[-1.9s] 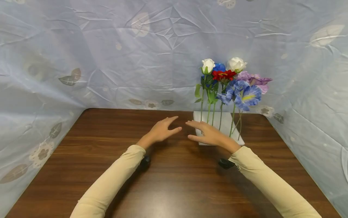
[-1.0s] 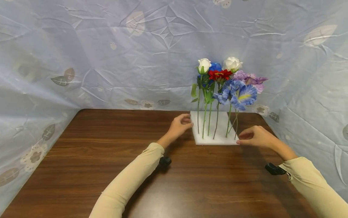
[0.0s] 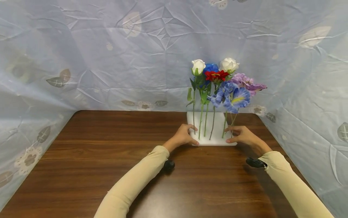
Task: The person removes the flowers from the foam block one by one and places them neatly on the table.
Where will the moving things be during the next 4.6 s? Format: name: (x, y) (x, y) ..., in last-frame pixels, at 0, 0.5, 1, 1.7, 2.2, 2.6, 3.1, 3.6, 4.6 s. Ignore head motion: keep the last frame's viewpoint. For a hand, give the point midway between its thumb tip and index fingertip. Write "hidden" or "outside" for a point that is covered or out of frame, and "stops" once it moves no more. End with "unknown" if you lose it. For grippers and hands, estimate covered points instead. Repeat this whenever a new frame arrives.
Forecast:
white foam block: (210, 128) (199, 128) stops
white rosebud with leafy stem: (195, 90) (183, 88) (180, 88) (181, 88) (184, 89) (181, 87) (179, 83) (162, 83) (126, 103)
blue rose with light green stem: (203, 102) (190, 101) stops
light blue iris: (227, 106) (218, 106) (214, 105) stops
left hand: (197, 137) (186, 136) (182, 131) (180, 122) (181, 122) (181, 120) (177, 118) (161, 118) (119, 136)
right hand: (224, 135) (213, 134) stops

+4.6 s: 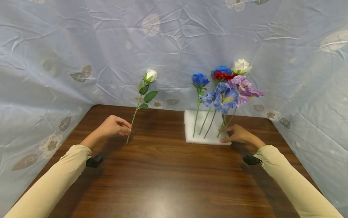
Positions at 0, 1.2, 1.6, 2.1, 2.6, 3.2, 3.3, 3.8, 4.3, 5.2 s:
white rosebud with leafy stem: (140, 99) (120, 110) (113, 115) (107, 121) (107, 124) stops
left hand: (131, 129) (109, 138) (103, 142) (97, 146) (97, 146) (99, 146) (99, 146) (101, 142) (112, 122) (177, 120)

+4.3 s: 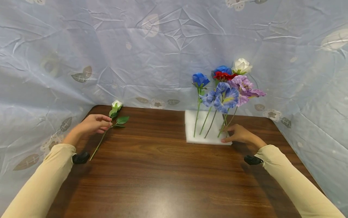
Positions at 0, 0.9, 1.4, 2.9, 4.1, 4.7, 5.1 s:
left hand: (112, 122) (178, 120) (191, 119) (196, 129) stops

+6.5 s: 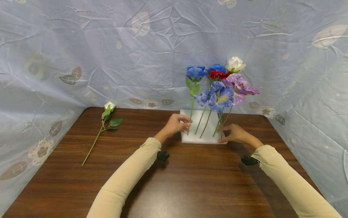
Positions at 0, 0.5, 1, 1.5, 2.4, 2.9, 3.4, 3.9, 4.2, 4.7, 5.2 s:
blue rose with light green stem: (194, 95) (193, 97) (179, 97) (156, 95) (123, 106) (115, 114) (114, 118) (114, 123) stops
left hand: (191, 123) (185, 125) (170, 125) (148, 124) (116, 134) (109, 139) (108, 142) (108, 144) stops

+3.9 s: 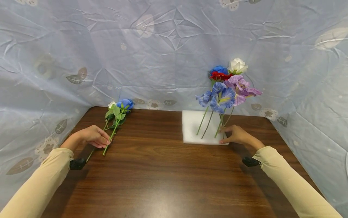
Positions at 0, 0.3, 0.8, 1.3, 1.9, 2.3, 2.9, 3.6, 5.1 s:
left hand: (111, 142) (111, 142) (110, 143) (110, 143) (111, 141) (119, 129) (168, 123) (211, 128) (225, 130)

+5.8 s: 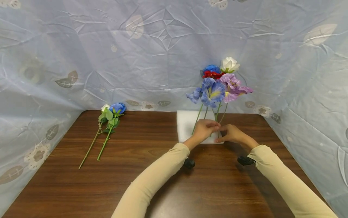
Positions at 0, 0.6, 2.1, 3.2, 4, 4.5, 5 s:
light blue iris: (212, 102) (207, 98) (151, 89) (124, 107) (123, 119) (124, 121) (125, 124)
left hand: (219, 127) (210, 124) (153, 120) (121, 130) (118, 138) (117, 141) (115, 142)

